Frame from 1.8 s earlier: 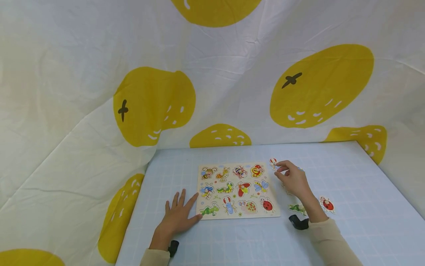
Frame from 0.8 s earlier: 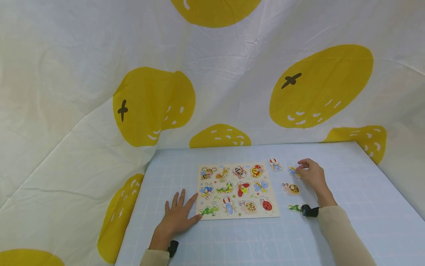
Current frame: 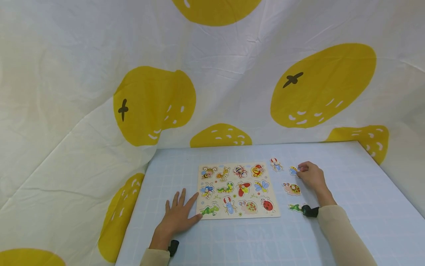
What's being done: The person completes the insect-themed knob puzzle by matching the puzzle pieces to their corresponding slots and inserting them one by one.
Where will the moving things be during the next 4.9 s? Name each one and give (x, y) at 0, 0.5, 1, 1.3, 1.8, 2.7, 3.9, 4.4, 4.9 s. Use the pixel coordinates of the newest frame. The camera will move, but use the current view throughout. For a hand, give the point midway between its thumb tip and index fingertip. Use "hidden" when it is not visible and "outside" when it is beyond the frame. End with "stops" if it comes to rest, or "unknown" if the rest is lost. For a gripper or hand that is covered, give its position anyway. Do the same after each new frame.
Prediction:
blue butterfly puzzle piece: (296, 171) (295, 171) (290, 171) (286, 173) (277, 177) (268, 182) (261, 186) stops
right hand: (301, 172) (300, 171) (295, 171) (291, 172) (281, 176) (272, 179) (262, 184) stops

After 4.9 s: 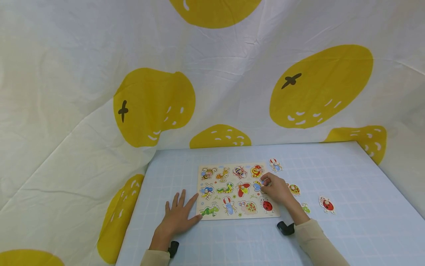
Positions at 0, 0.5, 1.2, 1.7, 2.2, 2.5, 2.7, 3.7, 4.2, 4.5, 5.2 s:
green grasshopper puzzle piece: (305, 208) (305, 208) (305, 208) (305, 208) (305, 208) (305, 208) (305, 208) (297, 211) (297, 211) (294, 209) (275, 202)
right hand: (262, 186) (262, 186) (264, 185) (272, 187) (284, 193) (292, 196) (296, 199) (299, 207) (299, 207) (298, 205) (278, 197)

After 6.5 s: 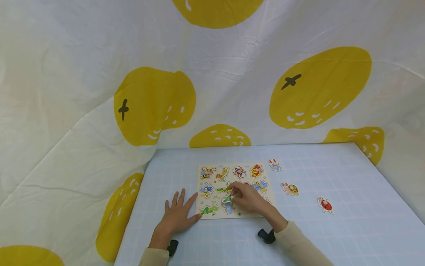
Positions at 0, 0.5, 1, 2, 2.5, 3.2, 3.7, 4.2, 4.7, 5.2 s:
green grasshopper puzzle piece: (228, 199) (215, 205) (209, 208) (205, 211) (206, 211) stops
right hand: (229, 197) (216, 202) (208, 205) (203, 209) (204, 210) (213, 201) (225, 195) (243, 183) (262, 164) (274, 158)

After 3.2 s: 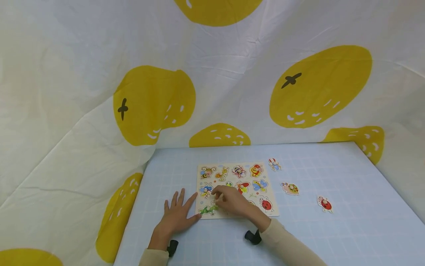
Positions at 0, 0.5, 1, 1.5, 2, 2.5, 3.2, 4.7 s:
blue stag beetle puzzle piece with red pincers: (274, 165) (274, 165) (274, 165) (274, 165) (274, 165) (274, 163) (273, 163) (252, 176)
right hand: (213, 201) (225, 195) (243, 182) (262, 163) (274, 157) (276, 161) (275, 162) (251, 175)

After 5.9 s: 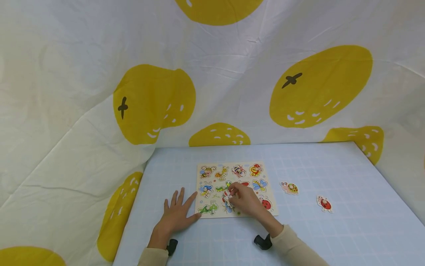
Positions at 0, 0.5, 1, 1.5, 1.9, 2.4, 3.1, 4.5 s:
right hand: (228, 196) (226, 199) (225, 201) (225, 203) (225, 204) (224, 204) (224, 204) (252, 185)

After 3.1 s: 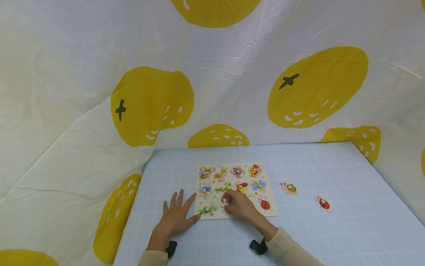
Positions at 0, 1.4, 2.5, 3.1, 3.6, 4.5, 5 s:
snail puzzle piece: (288, 188) (288, 188) (288, 188) (288, 188) (288, 188) (282, 188) (273, 190)
right hand: (223, 205) (251, 186) (291, 183) (291, 187) (291, 187) (284, 186) (276, 188)

